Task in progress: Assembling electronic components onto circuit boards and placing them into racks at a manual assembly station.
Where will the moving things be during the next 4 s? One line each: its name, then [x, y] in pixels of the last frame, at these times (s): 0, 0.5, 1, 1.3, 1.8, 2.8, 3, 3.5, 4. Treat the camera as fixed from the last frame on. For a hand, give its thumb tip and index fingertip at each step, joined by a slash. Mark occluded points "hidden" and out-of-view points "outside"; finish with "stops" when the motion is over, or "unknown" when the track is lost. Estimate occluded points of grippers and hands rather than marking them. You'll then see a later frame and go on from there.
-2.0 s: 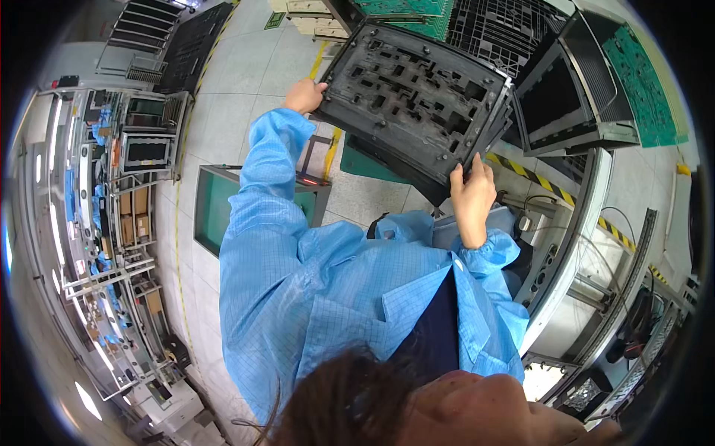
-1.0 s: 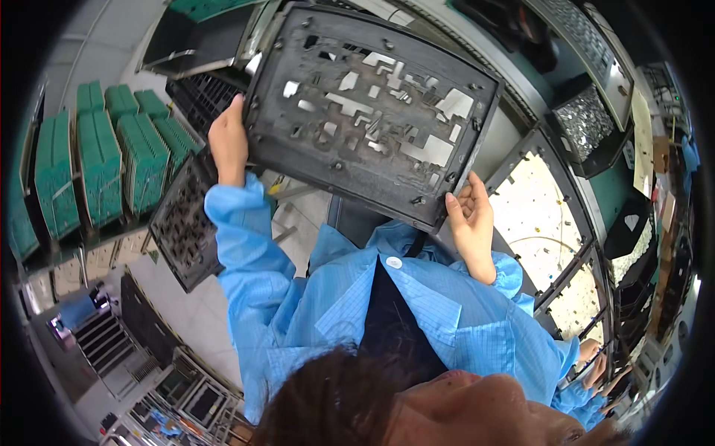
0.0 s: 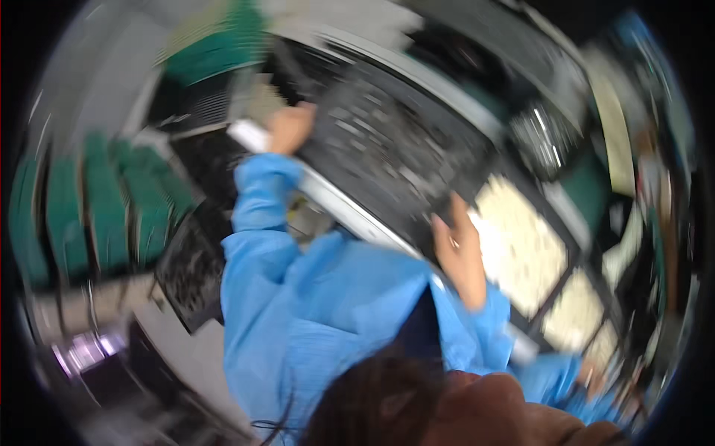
black carrier tray with cutouts: [385, 147] [423, 166] stops
cream and green circuit board: [214, 56] [214, 56] [240, 53] [202, 48] [269, 44] [429, 157] [428, 163] stops
left hand: [314, 113]/[307, 116] [313, 59]/[290, 47] [276, 34]/[237, 45] [217, 36]/[201, 35] [218, 88]/[216, 71] [397, 96]/[403, 87] [394, 105]/[403, 95] [395, 182]/[406, 167] [388, 195]/[393, 190]
right hand: [439, 221]/[456, 195] [494, 231]/[497, 214] [495, 263]/[497, 251] [502, 263]/[502, 252] [509, 248]/[515, 230] [496, 201]/[518, 178] [496, 201]/[514, 177] [513, 187]/[520, 179] [510, 190]/[517, 187]

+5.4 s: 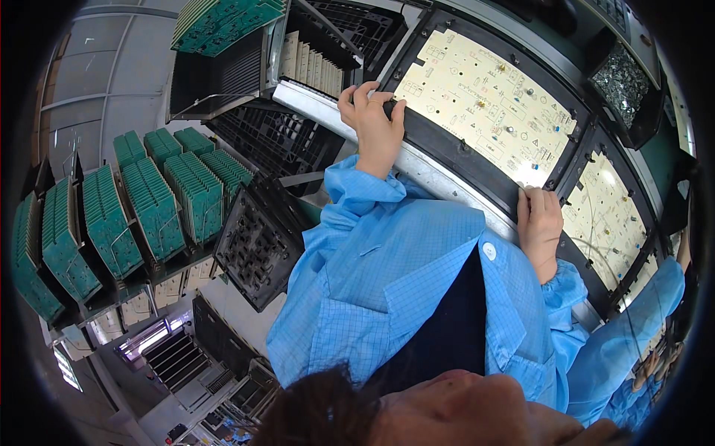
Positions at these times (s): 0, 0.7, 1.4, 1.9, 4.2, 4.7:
left hand: [401, 107]/[391, 98] [403, 82]/[404, 74] [424, 39]/[428, 33] [445, 25]/[447, 20] [381, 92]/[376, 81] [378, 88]/[374, 78]
right hand: [521, 196]/[524, 192] [526, 183]/[533, 175] [532, 188]/[533, 181] [525, 189]/[525, 183] [544, 115]/[543, 113] [549, 135]/[549, 130]

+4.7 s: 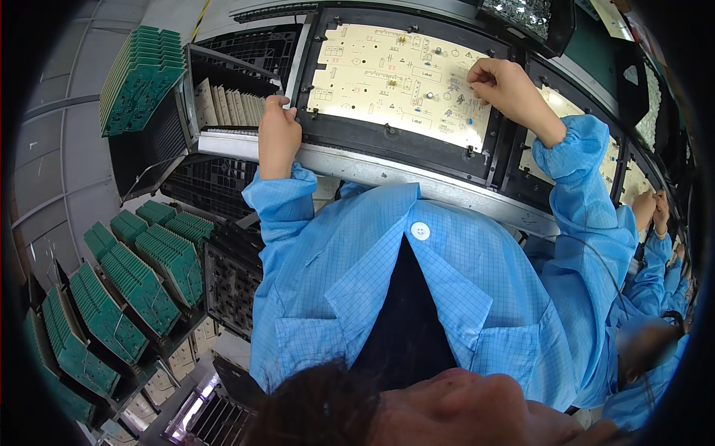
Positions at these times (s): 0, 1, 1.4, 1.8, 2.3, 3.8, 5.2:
left hand: [289, 107]/[283, 99] [438, 110]/[446, 103] [468, 54]/[465, 48] [469, 58]/[465, 54] [470, 65]/[465, 58] [456, 50]/[456, 48] [471, 56]/[467, 56]
right hand: [474, 84]/[472, 79] [557, 152]/[557, 144] [564, 147]/[564, 139] [563, 147]/[564, 140] [556, 131]/[551, 122] [482, 85]/[483, 74] [495, 64]/[497, 65]

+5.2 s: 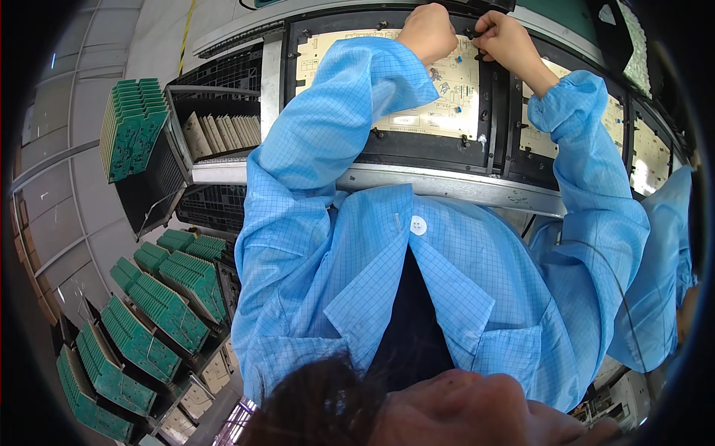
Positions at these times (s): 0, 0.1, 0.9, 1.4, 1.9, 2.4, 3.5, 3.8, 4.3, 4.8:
left hand: [448, 32]/[444, 32] [448, 30]/[445, 31] [451, 32]/[444, 33] [450, 34]/[444, 34] [461, 38]/[453, 35] [448, 52]/[450, 45] [444, 63]/[441, 59] [456, 65]/[454, 62] [474, 88]/[473, 87] [482, 92]/[479, 90]
right hand: [476, 36]/[479, 36] [478, 38]/[481, 34] [485, 38]/[485, 37] [485, 40]/[485, 39] [474, 43]/[483, 39] [455, 89]/[455, 79] [470, 87]/[473, 76] [467, 83]/[467, 79] [509, 69]/[510, 66] [507, 83]/[507, 80]

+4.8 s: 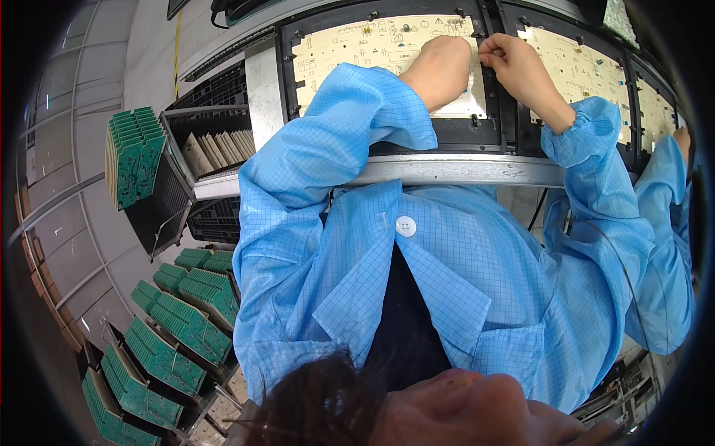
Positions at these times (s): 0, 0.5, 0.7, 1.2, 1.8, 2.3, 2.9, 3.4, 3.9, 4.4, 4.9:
black carrier tray with cutouts: [390, 72] [390, 72] [390, 72] [390, 72] [390, 72] [390, 72] [390, 72] [423, 70] [419, 74] [411, 72] [417, 85]
cream and green circuit board: [390, 66] [390, 66] [390, 66] [390, 66] [390, 66] [390, 66] [390, 66] [430, 66] [419, 71] [411, 68] [416, 84]
left hand: [460, 67]/[457, 66] [439, 47]/[436, 41] [443, 60]/[439, 51] [463, 61]/[467, 59] [473, 67]/[476, 67] [484, 68]/[480, 57] [462, 54]/[464, 50] [297, 45]/[306, 17] [294, 129]/[305, 109] [298, 118]/[308, 106] [283, 136]/[269, 110]
right hand: [485, 54]/[484, 50] [490, 63]/[488, 52] [491, 61]/[489, 51] [491, 49]/[493, 36] [522, 46]/[517, 40] [515, 46]/[508, 37] [468, 156]/[459, 149] [371, 182]/[362, 181] [366, 192]/[354, 190] [349, 195]/[344, 193] [314, 193]/[310, 192]

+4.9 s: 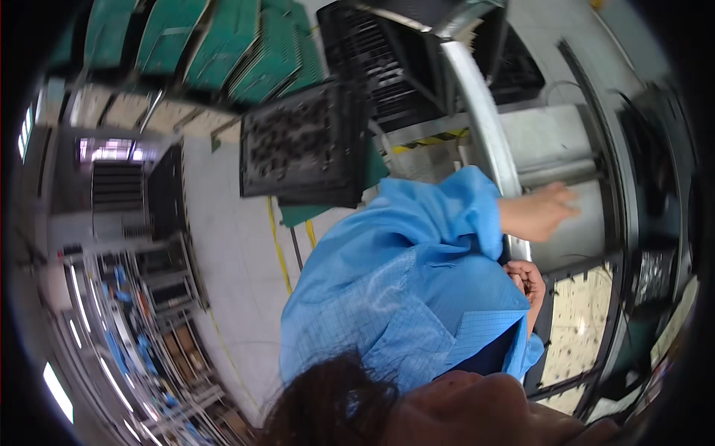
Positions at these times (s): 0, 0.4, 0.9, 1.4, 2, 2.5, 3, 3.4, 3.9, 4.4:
black carrier tray with cutouts: [296, 139] [308, 140] [292, 138] [508, 133] [559, 158] [555, 165] [564, 186] stops
left hand: [546, 220]/[571, 211] [253, 151]/[241, 166] [222, 158]/[228, 171] [388, 37]/[388, 40] [503, 51]/[478, 55] [507, 88]/[507, 78] outside [612, 130]/[614, 122] [582, 80]/[582, 71] outside
right hand: [506, 272]/[504, 263] [412, 174]/[408, 155] [364, 171]/[364, 143] [519, 251]/[526, 237] [539, 248]/[542, 242] [562, 265]/[584, 256] [556, 281]/[569, 272] [558, 253]/[566, 245] [549, 250]/[555, 240] [544, 252]/[548, 241]

